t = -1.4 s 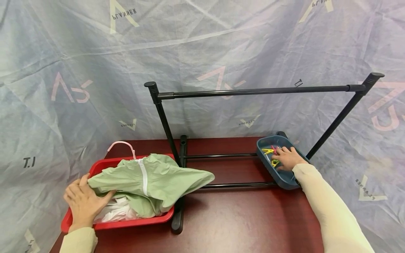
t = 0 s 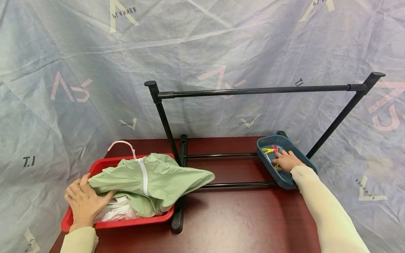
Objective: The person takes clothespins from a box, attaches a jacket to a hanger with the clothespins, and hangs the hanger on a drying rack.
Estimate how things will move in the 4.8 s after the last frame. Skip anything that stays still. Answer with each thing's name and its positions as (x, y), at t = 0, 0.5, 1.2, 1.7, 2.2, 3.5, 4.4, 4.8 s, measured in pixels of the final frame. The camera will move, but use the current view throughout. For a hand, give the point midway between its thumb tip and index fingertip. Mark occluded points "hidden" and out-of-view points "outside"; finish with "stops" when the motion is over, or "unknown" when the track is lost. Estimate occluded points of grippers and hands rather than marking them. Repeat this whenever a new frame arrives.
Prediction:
yellow clothespin: (277, 167) (276, 164) (275, 161) (275, 159) (275, 158) (269, 158) (269, 158) (265, 157)
right hand: (276, 169) (273, 166) (275, 164) (274, 161) (277, 160) (271, 160) (269, 159) (266, 157)

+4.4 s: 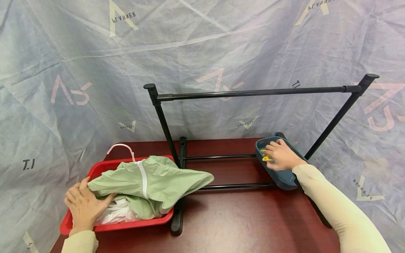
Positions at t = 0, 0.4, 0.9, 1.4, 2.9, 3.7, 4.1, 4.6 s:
yellow clothespin: (267, 159) (263, 158) (258, 158) (257, 156) (248, 155) (241, 159) (237, 160) (232, 161)
right hand: (267, 160) (264, 158) (258, 158) (256, 156) (250, 156) (242, 158) (239, 159) (234, 161)

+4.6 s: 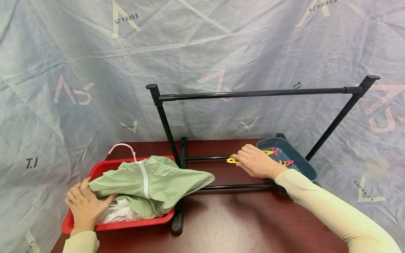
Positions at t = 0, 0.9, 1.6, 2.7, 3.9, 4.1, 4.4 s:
yellow clothespin: (233, 161) (225, 163) (220, 165) (212, 167) (203, 169) (200, 171) (197, 172)
right hand: (235, 161) (226, 162) (222, 165) (215, 169) (207, 171) (203, 172) (200, 174)

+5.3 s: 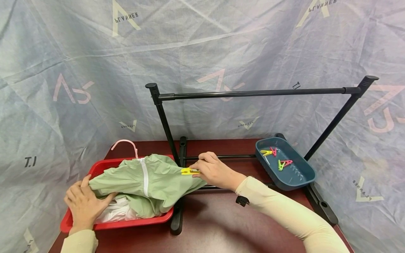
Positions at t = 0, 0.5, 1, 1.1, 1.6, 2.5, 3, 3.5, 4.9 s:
yellow clothespin: (190, 171) (186, 173) (182, 174) (181, 174) (176, 175) (159, 173) (150, 173) (143, 171) (133, 166)
right hand: (192, 173) (188, 172) (185, 174) (184, 174) (179, 175) (161, 172) (152, 172) (145, 171) (135, 166)

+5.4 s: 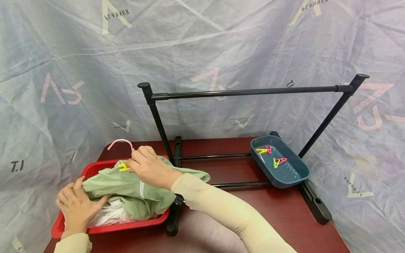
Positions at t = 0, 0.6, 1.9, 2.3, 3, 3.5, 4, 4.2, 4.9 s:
right hand: (127, 166) (127, 166) (130, 166) (126, 169) (120, 172) (121, 170) (120, 172) (121, 173) (125, 171)

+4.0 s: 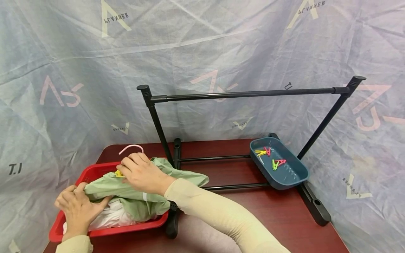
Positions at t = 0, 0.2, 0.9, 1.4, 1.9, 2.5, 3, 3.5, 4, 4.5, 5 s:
right hand: (119, 174) (120, 175) (124, 173) (130, 175) (139, 174) (154, 174) (169, 173) (182, 171) (197, 167) (212, 164) (221, 162)

